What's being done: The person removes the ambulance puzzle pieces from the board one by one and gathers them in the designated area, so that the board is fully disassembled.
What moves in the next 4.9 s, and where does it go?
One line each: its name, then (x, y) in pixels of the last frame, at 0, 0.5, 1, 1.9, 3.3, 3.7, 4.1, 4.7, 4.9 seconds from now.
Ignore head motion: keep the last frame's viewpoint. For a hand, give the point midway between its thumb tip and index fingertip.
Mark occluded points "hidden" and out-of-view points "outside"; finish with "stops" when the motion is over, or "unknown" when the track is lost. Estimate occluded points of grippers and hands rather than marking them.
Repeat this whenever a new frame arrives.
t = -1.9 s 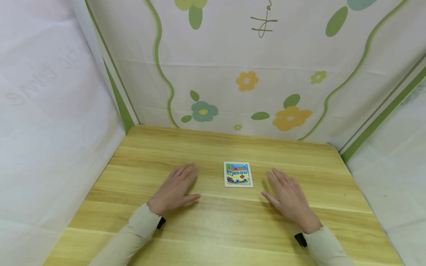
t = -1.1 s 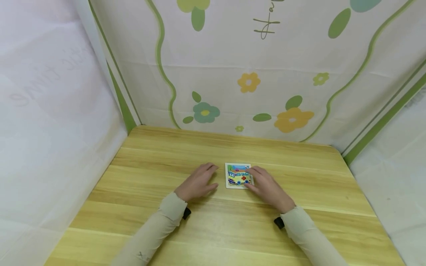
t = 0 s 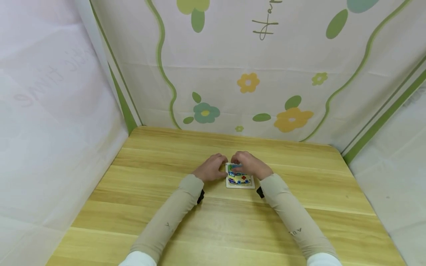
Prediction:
green tree puzzle piece: (231, 168) (231, 168) (231, 168) (231, 168) (230, 167) (232, 167) (247, 167) (263, 171) (262, 171)
right hand: (232, 169) (232, 170) (232, 171) (234, 169) (233, 165) (235, 163) (251, 165) (266, 168) (265, 168)

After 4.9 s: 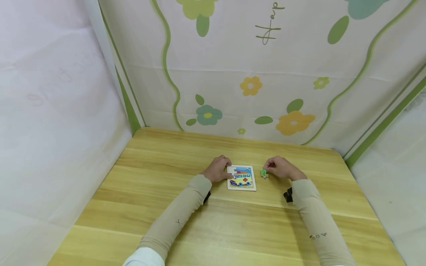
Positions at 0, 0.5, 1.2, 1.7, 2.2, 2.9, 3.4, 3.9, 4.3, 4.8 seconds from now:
right hand: (267, 170) (266, 171) (248, 172) (242, 173) (241, 172) (242, 173) (241, 173) (241, 172) (241, 171) (241, 169)

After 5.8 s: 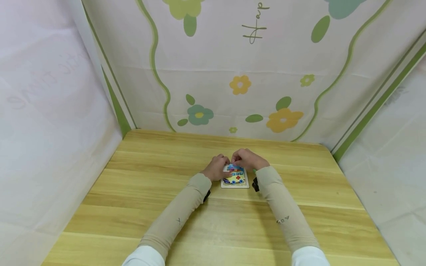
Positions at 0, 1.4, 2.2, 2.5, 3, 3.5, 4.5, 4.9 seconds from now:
blue and red puzzle piece: (232, 168) (270, 172) stops
right hand: (234, 165) (273, 170) (272, 169) (267, 167) (247, 169) (240, 171) stops

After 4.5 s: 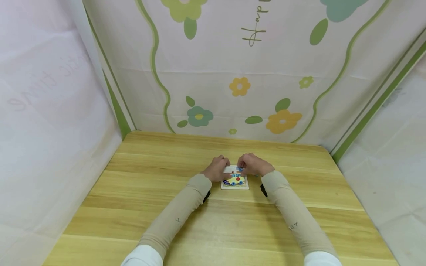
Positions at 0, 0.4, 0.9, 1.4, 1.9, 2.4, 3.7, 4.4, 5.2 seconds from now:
blue corner puzzle piece: (240, 169) (240, 169) (240, 169) (248, 168) (274, 170) (285, 173) stops
left hand: (231, 172) (231, 172) (231, 172) (231, 172) (231, 172) (231, 172) (231, 173) (225, 180) (227, 181)
right hand: (240, 174) (240, 173) (240, 166) (250, 164) (276, 166) (288, 170) (271, 169) (231, 178) (229, 180)

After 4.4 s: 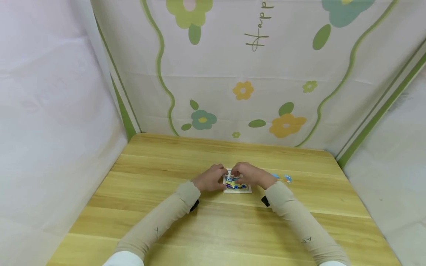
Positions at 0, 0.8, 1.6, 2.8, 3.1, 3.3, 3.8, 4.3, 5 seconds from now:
ambulance windshield puzzle piece: (229, 180) (229, 180) (229, 180) (229, 179) (239, 176) (249, 176) (261, 184) stops
right hand: (233, 181) (232, 183) (232, 180) (234, 178) (244, 175) (253, 176) (265, 182) (265, 185) (261, 183)

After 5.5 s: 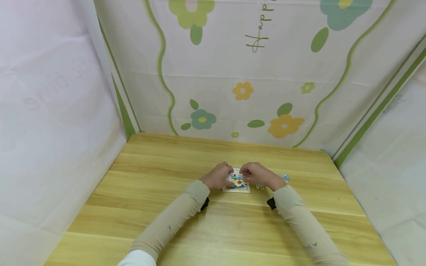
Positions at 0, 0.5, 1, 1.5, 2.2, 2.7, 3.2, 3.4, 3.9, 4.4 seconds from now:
yellow ambulance window puzzle piece: (236, 180) (236, 179) (236, 179) (237, 180) (257, 178) (275, 182) (275, 186) stops
right hand: (242, 178) (237, 178) (237, 178) (237, 176) (260, 174) (279, 178) (276, 182) (276, 182) (273, 181) (254, 179)

